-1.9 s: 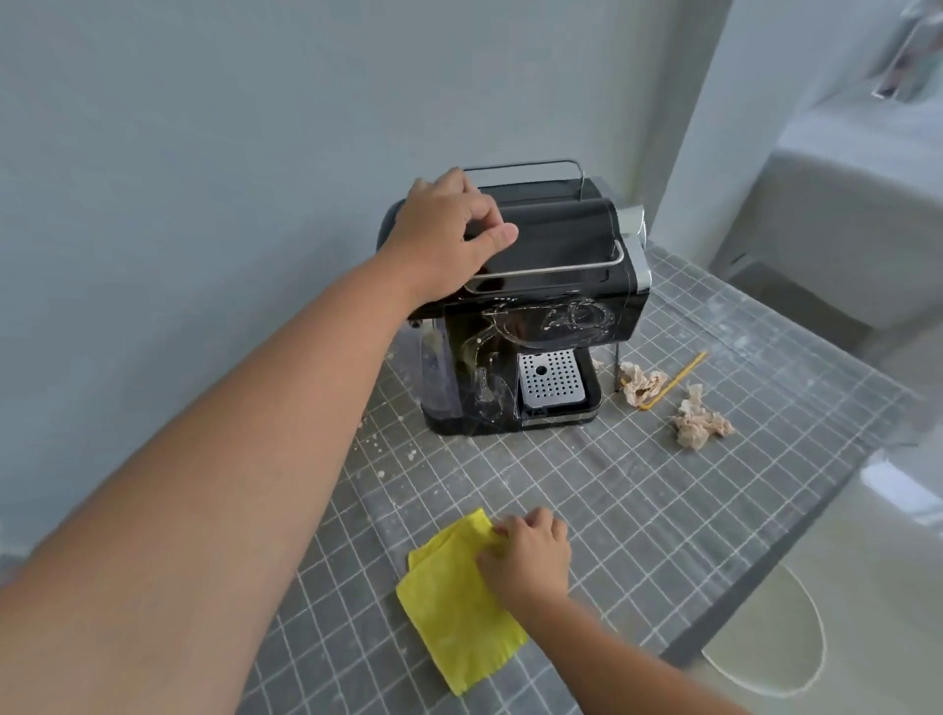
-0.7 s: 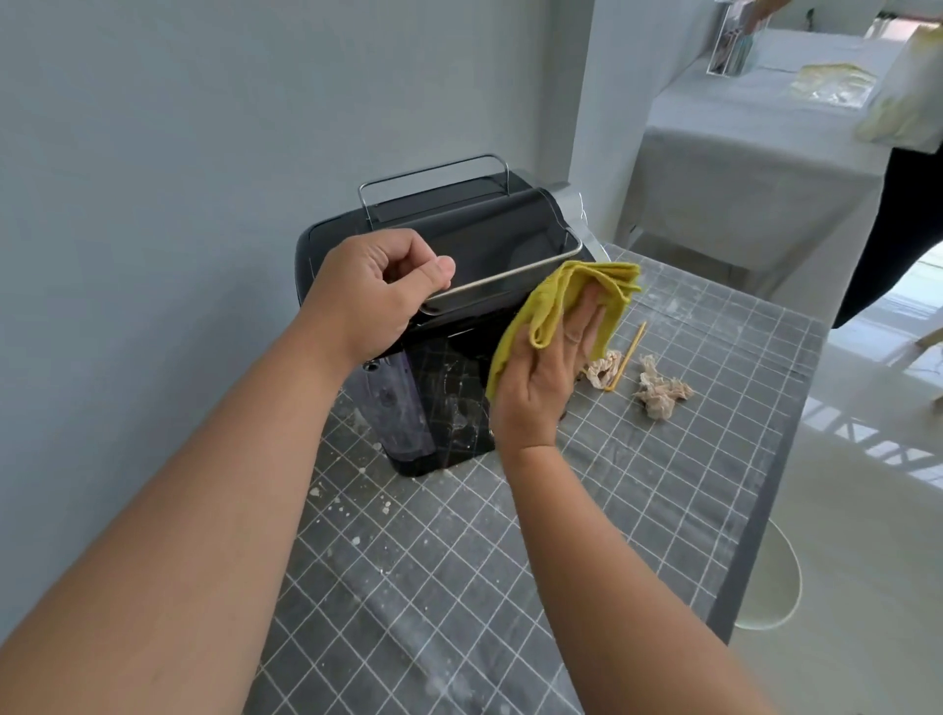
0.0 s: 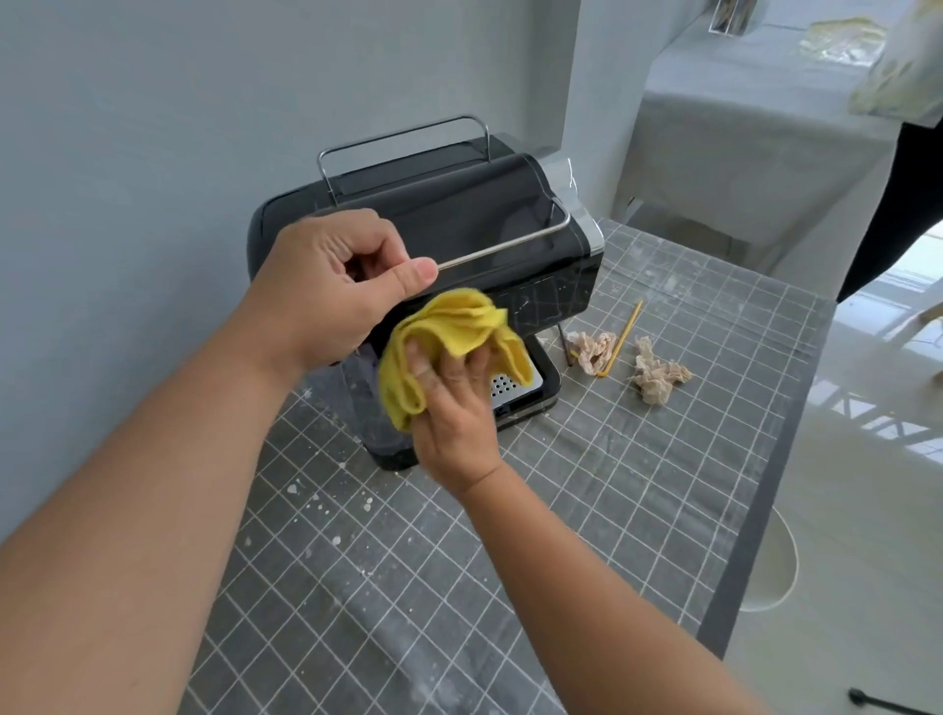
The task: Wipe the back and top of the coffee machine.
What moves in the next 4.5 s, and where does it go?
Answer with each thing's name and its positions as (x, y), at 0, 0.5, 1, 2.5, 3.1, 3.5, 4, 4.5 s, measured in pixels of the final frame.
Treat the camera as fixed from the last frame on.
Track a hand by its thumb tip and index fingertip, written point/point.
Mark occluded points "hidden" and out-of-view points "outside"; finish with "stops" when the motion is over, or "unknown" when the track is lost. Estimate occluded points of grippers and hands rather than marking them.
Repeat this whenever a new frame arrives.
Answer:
yellow cleaning cloth: (446, 342) (531, 322) (546, 293) (408, 407) (458, 436) (443, 430) (495, 422) (506, 404)
black coffee machine: (427, 284) (429, 292) (426, 297) (418, 309) (418, 315) (425, 313) (432, 311) (432, 307)
right hand: (420, 370)/(419, 321) (503, 328)/(552, 282) (531, 292)/(586, 263) (446, 409)/(400, 399) (485, 439)/(448, 433) (473, 434)/(439, 426) (501, 429)/(495, 413) (518, 415)/(500, 406)

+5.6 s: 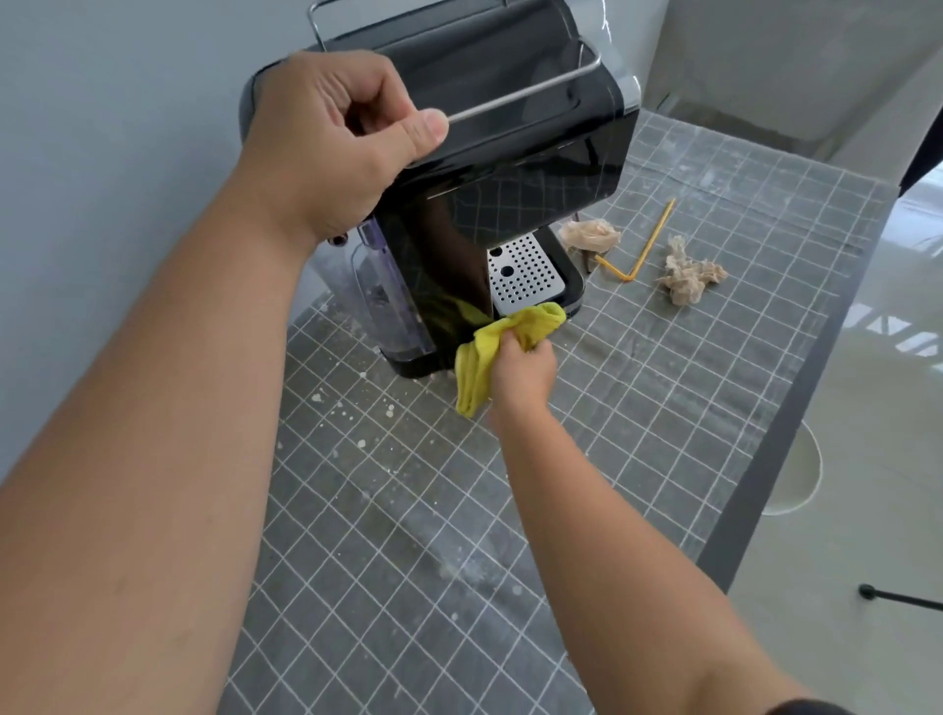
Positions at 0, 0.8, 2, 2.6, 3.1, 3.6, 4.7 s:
yellow cleaning cloth: (495, 342) (455, 362) (511, 318) (562, 326) (625, 305) (419, 195) (403, 155)
black coffee machine: (445, 180) (441, 178) (437, 172) (438, 178) (440, 181) (429, 170) (445, 142)
left hand: (448, 104)/(405, 146) (449, 110)/(416, 146) (443, 103)/(411, 139) (445, 104)/(401, 143) (437, 105)/(418, 137) (367, 130)/(394, 126) (270, 164)/(314, 96)
right hand: (512, 333)/(506, 335) (468, 347)/(468, 352) (529, 342)/(522, 331) (575, 327)/(568, 327) (632, 307)/(629, 312) (477, 218)/(442, 194) (464, 179)/(419, 126)

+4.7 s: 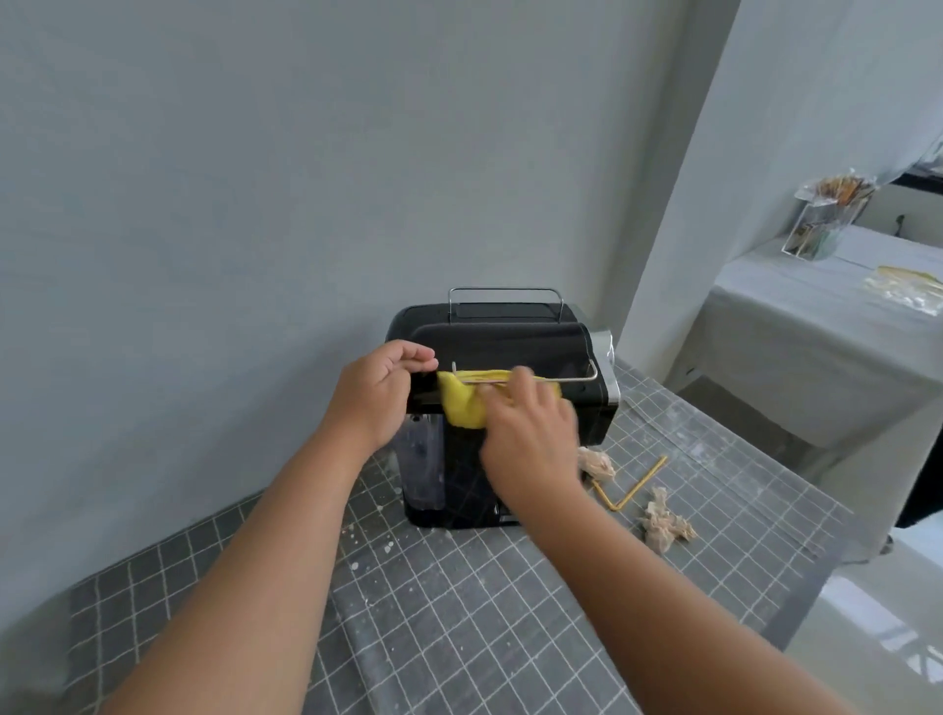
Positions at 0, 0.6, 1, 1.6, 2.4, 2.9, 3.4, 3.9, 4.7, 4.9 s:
yellow cleaning cloth: (471, 397) (491, 365) (481, 385) (459, 338) (560, 331) (482, 421) (520, 406) (475, 488) (497, 350) (458, 348)
black coffee machine: (498, 398) (505, 393) (512, 391) (515, 394) (517, 393) (530, 381) (528, 393) (527, 387) (520, 391) (518, 392)
left hand: (397, 378)/(436, 356) (583, 448)/(567, 381) (581, 456)/(565, 382) (539, 448)/(534, 375) (471, 415)/(473, 365) (444, 372)/(471, 357) (435, 368)/(466, 350) (441, 354)/(475, 358) (498, 394)/(497, 374) (501, 388)/(499, 370)
right hand: (502, 422)/(486, 384) (513, 341)/(477, 360) (493, 357)/(474, 386) (483, 324)/(450, 336) (581, 310)/(536, 317) (519, 450)/(493, 412) (559, 396)/(525, 381) (514, 491)/(486, 467) (517, 349)/(486, 350) (466, 342)/(441, 354)

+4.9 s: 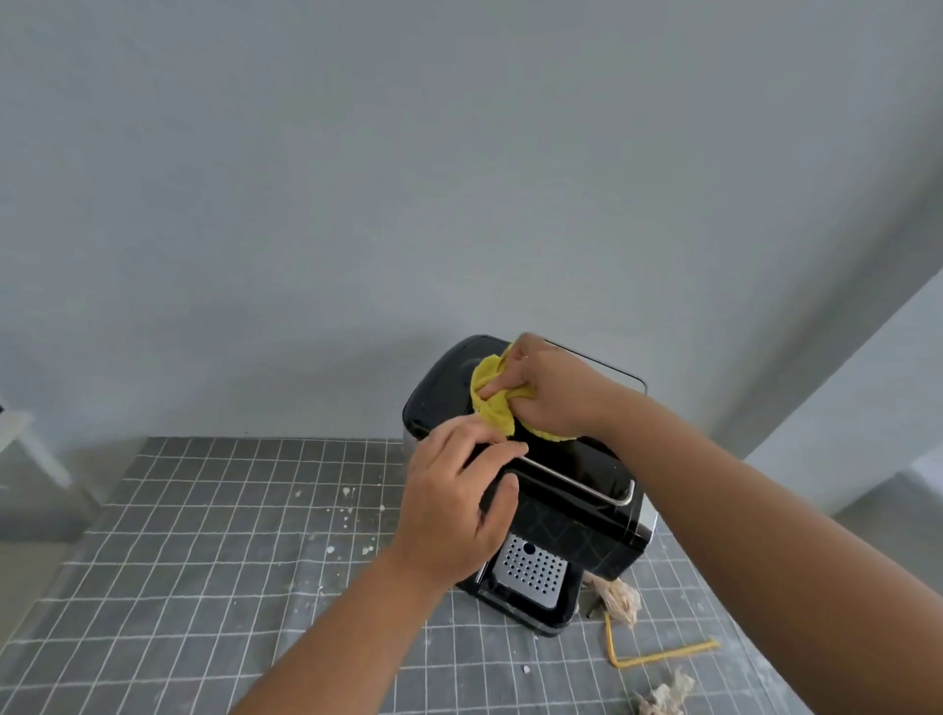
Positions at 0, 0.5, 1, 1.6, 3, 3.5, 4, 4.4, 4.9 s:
yellow cleaning cloth: (498, 398) (423, 393) (475, 330) (524, 364) (559, 385) (585, 426) (620, 387) (703, 437) (615, 409)
left hand: (511, 462)/(520, 441) (544, 461)/(547, 460) (542, 459)/(545, 463) (548, 457)/(548, 468) (555, 461)/(555, 475) (559, 463)/(556, 473) (562, 465)/(557, 474) (558, 466)/(553, 474) (560, 473)/(554, 478)
right hand: (509, 396)/(478, 395) (449, 381)/(415, 378) (504, 328)/(498, 328) (560, 370)/(524, 362) (594, 391)/(564, 394) (620, 432)/(579, 428) (676, 398)/(624, 382) (752, 421)/(708, 412) (669, 424)/(631, 419)

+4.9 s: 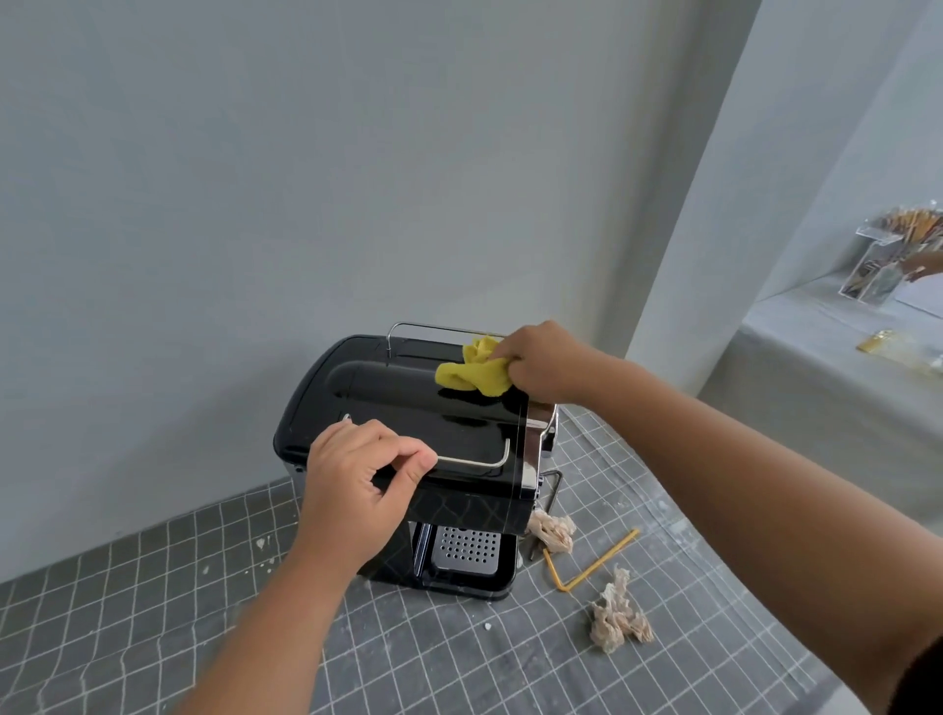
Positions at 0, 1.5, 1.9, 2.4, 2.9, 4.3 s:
yellow cleaning cloth: (477, 369) (440, 326) (445, 327) (414, 334) (378, 393) (409, 445)
black coffee machine: (420, 454) (427, 459) (426, 454) (339, 449) (308, 501) (308, 503)
left hand: (431, 450)/(432, 455) (383, 435)/(332, 419) (364, 420)/(334, 393) (165, 362)/(156, 326) (164, 424)/(147, 395) (147, 435)/(146, 431)
right hand: (524, 365)/(495, 372) (456, 323)/(424, 320) (447, 329)/(424, 314) (408, 318)/(403, 302) (377, 378)/(373, 362) (441, 442)/(395, 436)

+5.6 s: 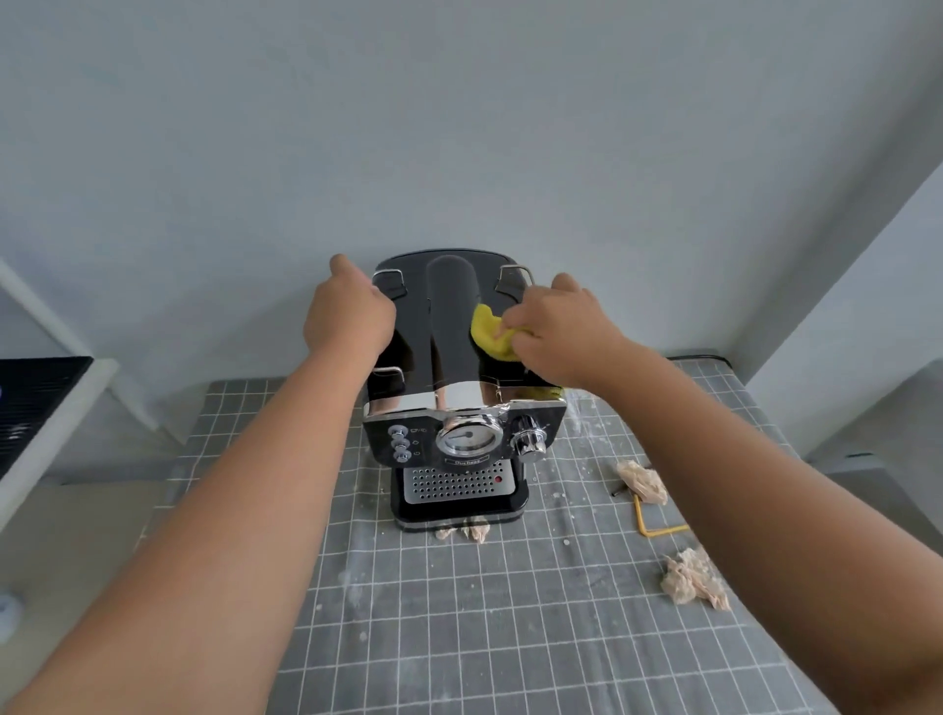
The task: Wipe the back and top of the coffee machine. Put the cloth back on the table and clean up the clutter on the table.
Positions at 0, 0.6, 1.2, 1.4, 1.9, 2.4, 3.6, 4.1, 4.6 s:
yellow cleaning cloth: (494, 333) (626, 407) (593, 458) (518, 489) (476, 521) (484, 546) (452, 587) (423, 616) (367, 652)
left hand: (360, 286)/(351, 280) (357, 290)/(350, 283) (449, 396)/(445, 374) (401, 359)/(393, 334) (401, 358)/(399, 336) (401, 358)/(401, 338) (438, 568)/(436, 570) (382, 592)/(384, 587) (335, 633)/(337, 605)
right hand: (522, 325)/(504, 344) (621, 385)/(624, 397) (603, 439)/(589, 403) (514, 492)/(513, 443) (499, 492)/(480, 485) (494, 516)/(487, 505) (461, 538)/(438, 538) (436, 597)/(430, 582) (387, 619)/(361, 597)

